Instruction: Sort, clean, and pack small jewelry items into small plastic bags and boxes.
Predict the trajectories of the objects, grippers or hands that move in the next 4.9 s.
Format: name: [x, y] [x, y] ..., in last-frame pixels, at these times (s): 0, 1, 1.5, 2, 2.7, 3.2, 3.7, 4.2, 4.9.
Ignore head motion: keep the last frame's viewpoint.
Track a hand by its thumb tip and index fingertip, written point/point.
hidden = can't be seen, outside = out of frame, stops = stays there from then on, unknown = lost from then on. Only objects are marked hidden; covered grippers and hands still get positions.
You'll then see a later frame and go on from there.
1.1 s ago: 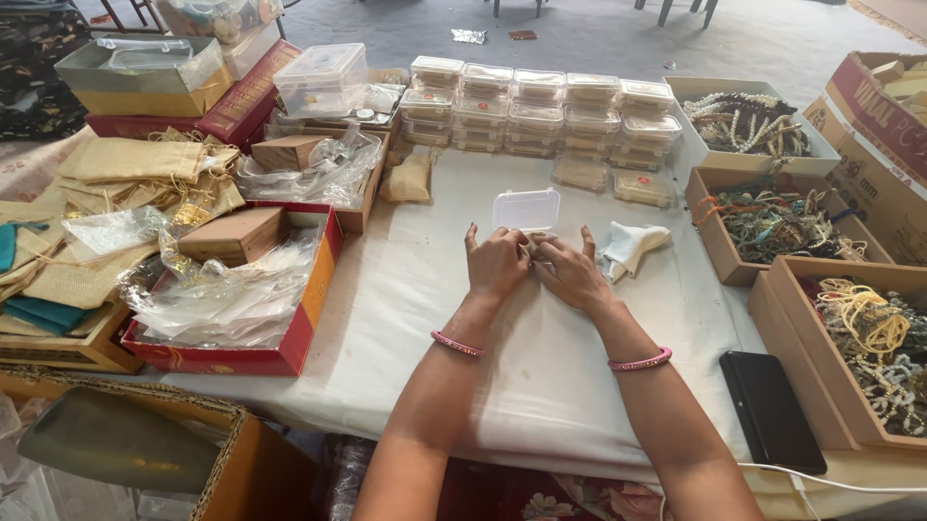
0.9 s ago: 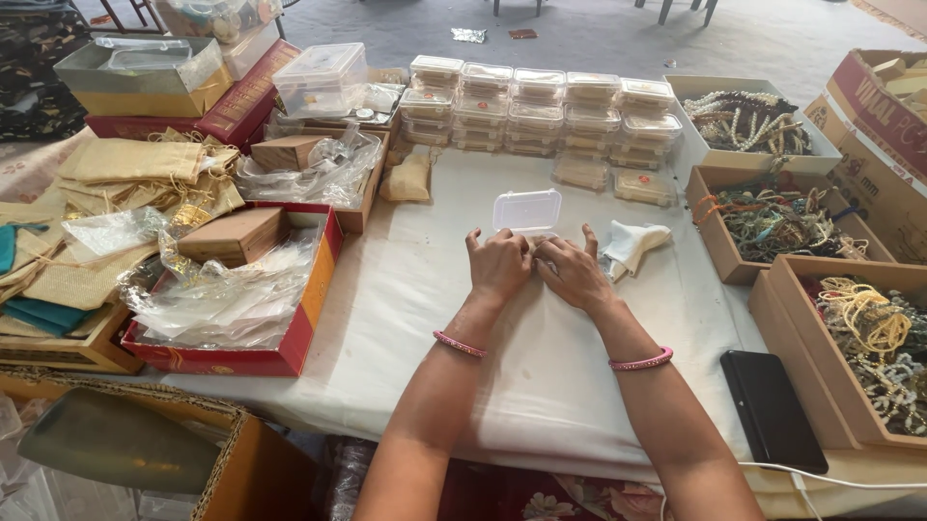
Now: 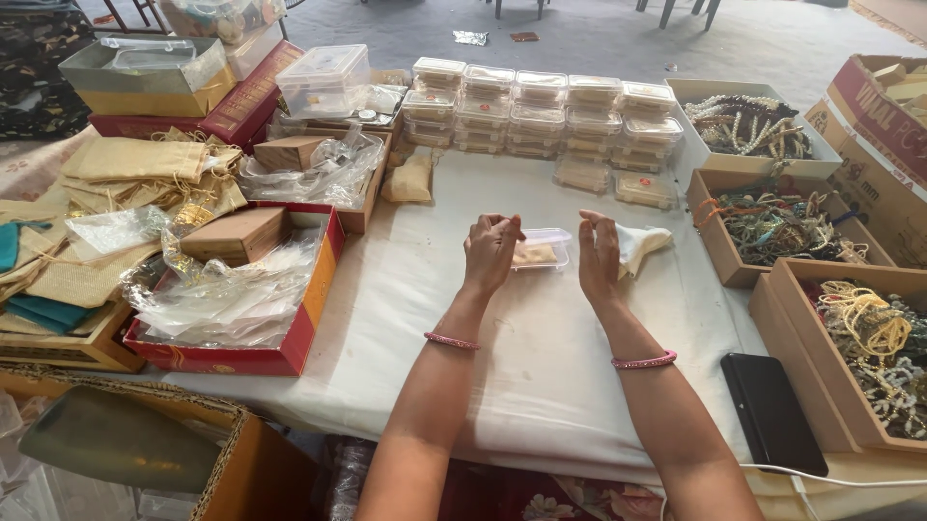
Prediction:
clear plastic box with hinged white lid: [539, 252] [535, 247] [536, 250] [533, 252] [609, 153] [630, 105] [636, 85] stops
small clear box with red sticker: [645, 190] [645, 190] [645, 190] [645, 190] [645, 190] [645, 190] [621, 173] [625, 116] [580, 94]
left hand: [521, 222]/[522, 230] [527, 245]/[513, 225] [524, 250]/[517, 228] [524, 252]/[517, 230] [520, 230]/[509, 212] [516, 229]/[511, 209] [519, 220]/[513, 198] stops
right hand: [587, 221]/[583, 213] [529, 266]/[536, 242] [521, 268]/[533, 257] [521, 272]/[534, 264] [618, 172]/[625, 168] [646, 124]/[643, 119] [619, 187]/[625, 171] [646, 129]/[635, 110] [597, 123]/[578, 90]

